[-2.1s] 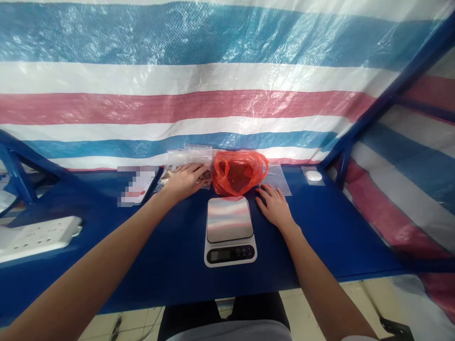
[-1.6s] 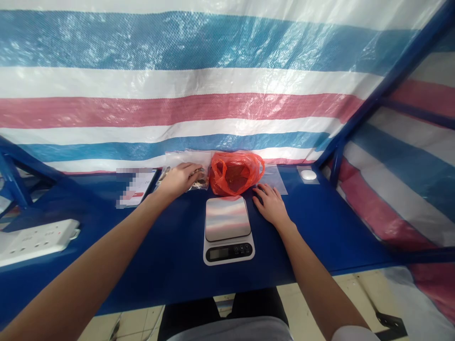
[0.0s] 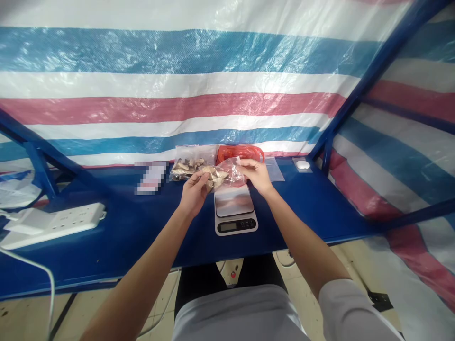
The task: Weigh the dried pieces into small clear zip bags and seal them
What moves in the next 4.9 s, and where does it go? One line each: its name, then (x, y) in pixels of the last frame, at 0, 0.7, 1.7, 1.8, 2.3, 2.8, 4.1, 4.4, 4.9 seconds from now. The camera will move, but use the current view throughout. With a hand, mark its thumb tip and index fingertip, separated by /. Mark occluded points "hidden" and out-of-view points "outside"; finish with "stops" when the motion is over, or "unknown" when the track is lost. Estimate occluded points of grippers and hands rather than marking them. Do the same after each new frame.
clear zip bag: (225, 174) (225, 177) (220, 182) (221, 183) (222, 184) (221, 183) (222, 175) (222, 172) (232, 158)
bunch of tan dried pieces: (215, 176) (217, 185) (216, 188) (217, 188) (217, 190) (215, 189) (215, 180) (215, 178) (225, 165)
left hand: (212, 174)/(207, 176) (222, 175)/(221, 173) (224, 167)/(222, 172) (225, 168)/(223, 172) (229, 173)/(225, 177) (220, 174)/(218, 178) (229, 184)/(222, 161) (225, 179)/(220, 164) (228, 168)/(225, 163)
right hand: (235, 167)/(235, 163) (226, 169)/(224, 167) (221, 176)/(219, 175) (222, 176)/(220, 176) (227, 176)/(226, 181) (230, 175)/(228, 175) (226, 169)/(226, 172) (226, 162)/(224, 164) (242, 139)/(240, 141)

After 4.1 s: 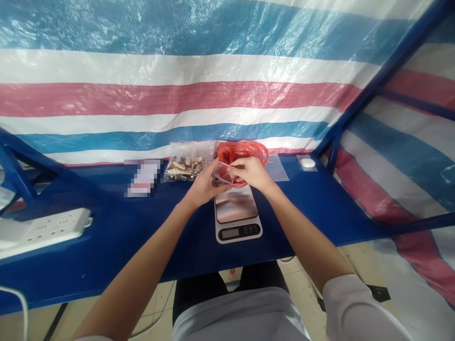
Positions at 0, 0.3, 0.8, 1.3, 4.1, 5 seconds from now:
clear zip bag: (223, 176) (223, 173) (235, 157) (248, 134) (222, 148) (230, 147)
bunch of tan dried pieces: (215, 182) (216, 180) (228, 164) (236, 136) (217, 138) (226, 138)
left hand: (231, 187)/(223, 160) (227, 181)/(221, 163) (230, 170)/(227, 163) (243, 138)/(235, 136) (215, 144)/(214, 142) (226, 141)/(225, 140)
right hand: (228, 169)/(228, 173) (228, 163)/(226, 164) (248, 136)/(244, 139) (275, 127)/(272, 127) (230, 151)/(231, 155) (240, 146)/(237, 147)

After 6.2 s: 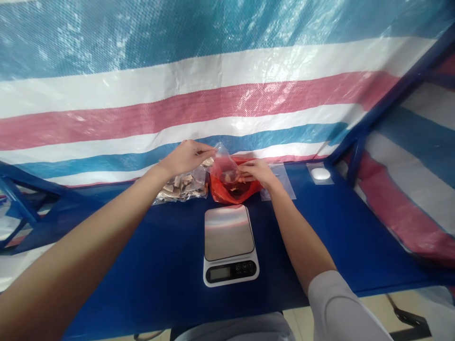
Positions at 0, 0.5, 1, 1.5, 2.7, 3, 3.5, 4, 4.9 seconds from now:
clear zip bag: (223, 163) (221, 161) (224, 158) (221, 163) (286, 185) (279, 179) (279, 180) (278, 181) (277, 187)
left hand: (215, 153)/(218, 155) (215, 150)/(212, 157) (213, 153)/(211, 154) (216, 155)/(212, 156) (272, 193)/(275, 186) (285, 209)/(292, 203) (287, 210)/(287, 197) (287, 210)/(281, 198) (230, 181)/(225, 185)
right hand: (235, 169)/(237, 169) (236, 169)/(236, 171) (239, 166)/(239, 166) (237, 166)/(237, 166) (287, 167)/(287, 162) (273, 164)/(270, 162) (273, 164)/(266, 160) (272, 179)/(264, 173) (249, 177)/(248, 178)

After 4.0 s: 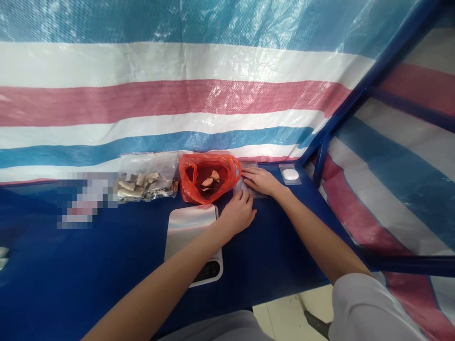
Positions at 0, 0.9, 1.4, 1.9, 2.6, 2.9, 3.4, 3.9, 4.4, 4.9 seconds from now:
red plastic bag: (208, 177) (206, 180) (210, 180) (205, 180) (197, 186) stops
left hand: (257, 211)/(253, 199) (202, 181)/(197, 186) unknown
right hand: (245, 180)/(239, 174) (221, 177)/(220, 179) (227, 181)/(228, 176) (221, 183)/(217, 179) (232, 196)/(228, 191) (235, 210)/(232, 202) (234, 212)/(232, 200) stops

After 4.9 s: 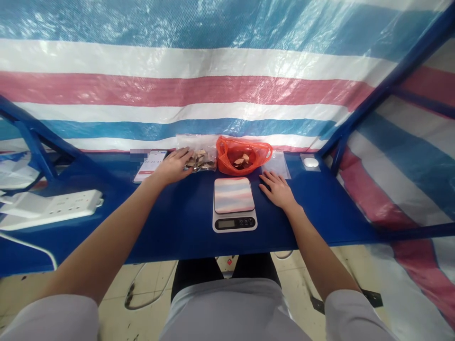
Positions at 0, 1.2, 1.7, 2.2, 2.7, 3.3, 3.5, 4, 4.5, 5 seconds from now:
clear zip bag of dried pieces: (184, 154) (181, 152) (221, 175) (223, 176) (224, 177) (225, 176) (223, 174) (217, 176) (218, 177) (220, 178)
left hand: (193, 167)/(195, 152) (186, 158)/(186, 154) (216, 176)/(213, 177) (214, 175)/(211, 176) (206, 174)/(202, 167) (227, 173)/(229, 171) (226, 167)/(227, 169) (228, 158)/(224, 166) (228, 161)/(226, 167) (229, 166)/(227, 169)
right hand: (261, 185)/(259, 175) (257, 179)/(251, 171) (237, 167)/(235, 160) (235, 166)/(235, 161) (232, 168)/(233, 165) (231, 166)/(229, 164) (231, 166)/(230, 162) (226, 173)/(224, 168) (226, 170)/(224, 167) (226, 170)/(224, 172)

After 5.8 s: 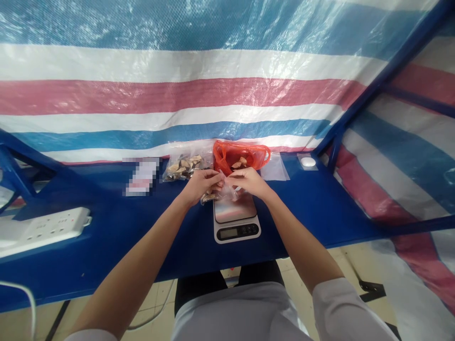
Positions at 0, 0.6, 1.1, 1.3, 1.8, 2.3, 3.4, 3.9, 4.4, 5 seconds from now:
clear zip bag of dried pieces: (219, 189) (220, 190) (219, 189) (218, 187) (218, 188) (217, 190) (222, 182) (214, 178) (213, 173) (217, 155)
left hand: (228, 176)/(224, 180) (229, 175)/(224, 179) (226, 177)/(223, 180) (223, 178)/(219, 181) (223, 173)/(219, 178) (211, 182)/(205, 185) (227, 184)/(223, 167) (216, 198)/(221, 173) (208, 186)/(209, 178) (219, 161)/(212, 157)
right hand: (224, 181)/(225, 184) (224, 179)/(225, 183) (226, 179)/(227, 182) (230, 175)/(229, 178) (225, 179)/(223, 181) (230, 179)/(230, 180) (227, 174)/(225, 174) (222, 168)/(219, 166) (226, 155)/(224, 156) (237, 143)/(235, 140)

